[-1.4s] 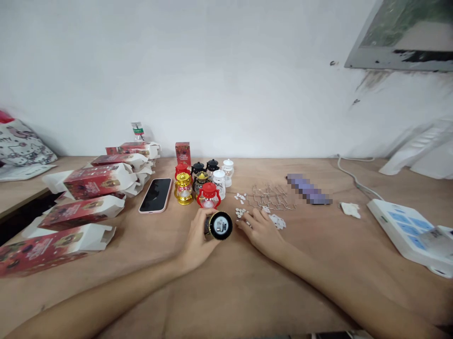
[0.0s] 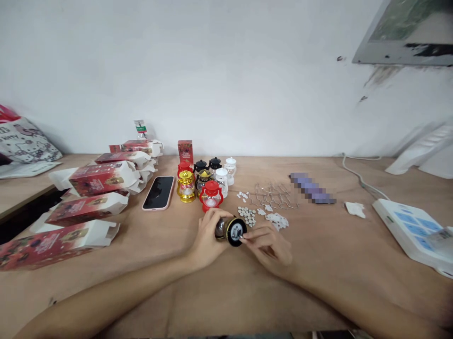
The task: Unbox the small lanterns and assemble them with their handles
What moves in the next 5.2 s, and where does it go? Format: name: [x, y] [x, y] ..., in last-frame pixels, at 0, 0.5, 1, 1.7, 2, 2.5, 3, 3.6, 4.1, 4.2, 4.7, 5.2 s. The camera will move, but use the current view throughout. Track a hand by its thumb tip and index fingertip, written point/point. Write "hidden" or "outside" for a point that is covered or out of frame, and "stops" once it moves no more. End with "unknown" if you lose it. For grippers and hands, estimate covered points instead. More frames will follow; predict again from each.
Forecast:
bronze mini lantern: [229, 230] [230, 232] [218, 222] [223, 225] [224, 226] [227, 231] [229, 238] [219, 222] [221, 221] [219, 221] [228, 231] [229, 234]
white battery cover: hidden hidden hidden hidden hidden hidden hidden hidden [239, 226] [237, 229] [243, 237] [241, 238]
button cell battery: hidden hidden hidden hidden [251, 214] [238, 233] hidden hidden hidden hidden hidden hidden
left hand: [235, 239]/[233, 221] [232, 238]/[233, 223] [226, 227]/[219, 213] [230, 232]/[225, 218] [228, 234]/[228, 218] [228, 239]/[231, 224] [230, 243]/[236, 230] [225, 228]/[221, 214] [224, 228]/[222, 214] [222, 226]/[220, 214] [233, 244]/[228, 220] [231, 243]/[228, 222]
right hand: [247, 239]/[251, 249] [244, 239]/[242, 247] [245, 219]/[240, 216] [239, 231]/[234, 232] [253, 219]/[252, 218] [243, 235]/[242, 237] [240, 240]/[241, 222] [263, 212]/[258, 208] [255, 237]/[242, 229] [252, 241]/[239, 234] [255, 250]/[244, 243] [252, 241]/[249, 243]

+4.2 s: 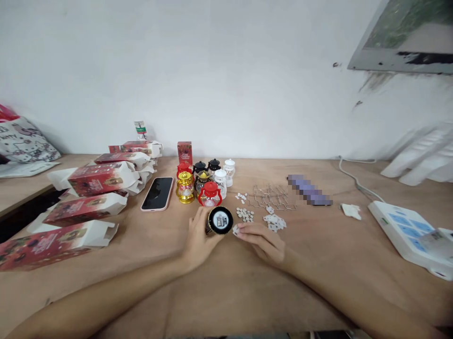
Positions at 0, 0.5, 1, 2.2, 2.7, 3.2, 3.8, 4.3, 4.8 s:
bronze mini lantern: [218, 222] [227, 232] [227, 234] [228, 234] [227, 232] [226, 234] stops
white battery cover: [236, 230] [241, 238] [240, 238] [241, 237] [240, 235] [240, 237] [239, 246] stops
left hand: [221, 227]/[219, 215] [231, 244]/[227, 221] [230, 244]/[227, 223] [224, 242]/[228, 221] [223, 239]/[228, 221] [225, 241]/[229, 222] [229, 242]/[232, 228] [230, 241]/[230, 226] [233, 240]/[231, 227]
right hand: [250, 242]/[238, 235] [253, 250]/[242, 243] [250, 242]/[247, 244] [253, 235]/[246, 242] [249, 235]/[241, 241] [246, 238]/[243, 240] [237, 245]/[238, 236] [241, 245]/[237, 228] [245, 248]/[238, 232]

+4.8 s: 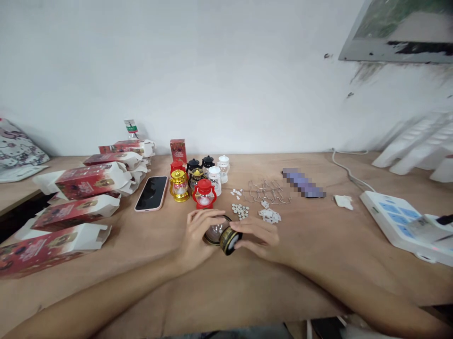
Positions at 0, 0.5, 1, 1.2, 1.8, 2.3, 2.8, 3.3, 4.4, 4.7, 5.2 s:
bronze mini lantern: [222, 234] [218, 227] [216, 227] [216, 226] [216, 227] [218, 229] [222, 237] stops
white battery cover: [233, 243] [225, 229] [220, 226] [221, 226] [222, 225] [225, 228] [230, 239] [230, 240] [224, 236] stops
small white plastic switch piece: hidden hidden [230, 206] [225, 227] [223, 229] [225, 234] [228, 241] [230, 248] hidden hidden hidden
left hand: [228, 236]/[226, 224] [222, 237]/[217, 214] [223, 233]/[218, 217] [224, 233]/[219, 217] [222, 230]/[219, 217] [224, 233]/[220, 219] [228, 241]/[225, 224] [228, 241]/[225, 225] [222, 235]/[221, 220] stops
right hand: [239, 245]/[231, 229] [237, 193]/[232, 188] [234, 207]/[241, 201] [229, 227]/[235, 221] [235, 236]/[219, 234] [235, 239]/[222, 238] unknown

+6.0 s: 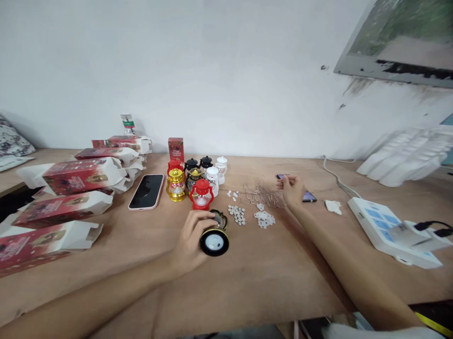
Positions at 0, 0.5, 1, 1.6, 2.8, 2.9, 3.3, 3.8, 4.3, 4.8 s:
bronze mini lantern: [214, 234] [190, 222] [194, 220] [194, 219] [198, 223] [198, 224] [197, 221] [199, 223] [200, 224] [203, 226]
wire lantern handle: [282, 186] [228, 226] [226, 223] [231, 216] [231, 225] [231, 226] [231, 223] [232, 223] [233, 225] [234, 227]
left hand: [216, 235]/[218, 225] [189, 218]/[179, 212] [191, 213]/[186, 211] [191, 211]/[188, 210] [194, 216]/[194, 215] [194, 216]/[194, 215] [193, 214]/[197, 213] [196, 216]/[197, 214] [197, 218]/[197, 216] [198, 228]/[190, 219]
right hand: [282, 173]/[280, 177] [228, 218]/[224, 215] [224, 240]/[217, 222] [225, 227]/[230, 203] [221, 239]/[225, 211] [221, 238]/[226, 211] [221, 235]/[226, 210] [222, 234]/[227, 211] [222, 237]/[224, 210] [226, 235]/[220, 217]

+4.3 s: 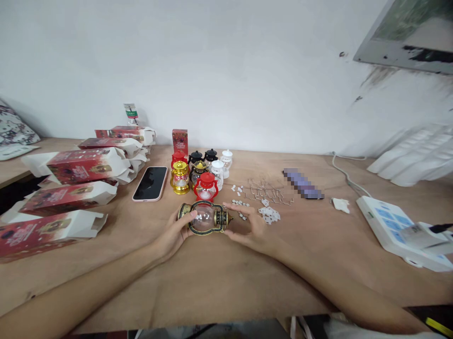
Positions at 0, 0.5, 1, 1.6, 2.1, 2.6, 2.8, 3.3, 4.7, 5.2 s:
bronze mini lantern: [204, 218] [207, 220] [205, 218] [209, 218] [220, 212] [222, 202] stops
red lantern box: [50, 236] [50, 236] [50, 236] [50, 236] outside [56, 228] hidden [178, 217] [176, 222] [165, 235]
wire lantern handle: [238, 219] [238, 221] [239, 213] [215, 223] [221, 215] hidden hidden hidden hidden hidden
left hand: [201, 211]/[200, 209] [202, 222]/[193, 212] [202, 223]/[193, 212] [214, 236]/[204, 217] [109, 238]/[115, 213] [127, 244]/[131, 194] [176, 232]/[181, 200] [191, 233]/[193, 222] [193, 240]/[194, 222] [193, 244]/[194, 227]
right hand: [226, 231]/[229, 205] [229, 229]/[224, 211] [240, 212]/[238, 198] [234, 229]/[240, 205] [214, 219]/[215, 191] [214, 235]/[204, 222] [204, 238]/[194, 216] [215, 231]/[215, 243] [210, 233]/[209, 241] [216, 234]/[213, 227]

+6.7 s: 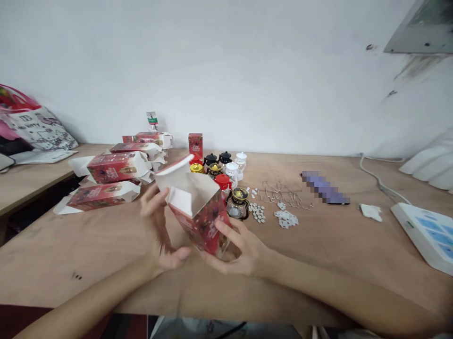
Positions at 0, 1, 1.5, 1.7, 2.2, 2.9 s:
bronze mini lantern: [238, 204] [263, 209] [227, 198] [226, 202] [227, 216] hidden
red lantern box: [202, 217] [212, 221] [216, 223] [218, 224] [221, 216] [217, 220]
right hand: [213, 256]/[201, 257] [268, 204]/[277, 152] [225, 206]/[221, 179] [217, 210]/[216, 193] [240, 191]/[226, 192] [215, 223]/[197, 206]

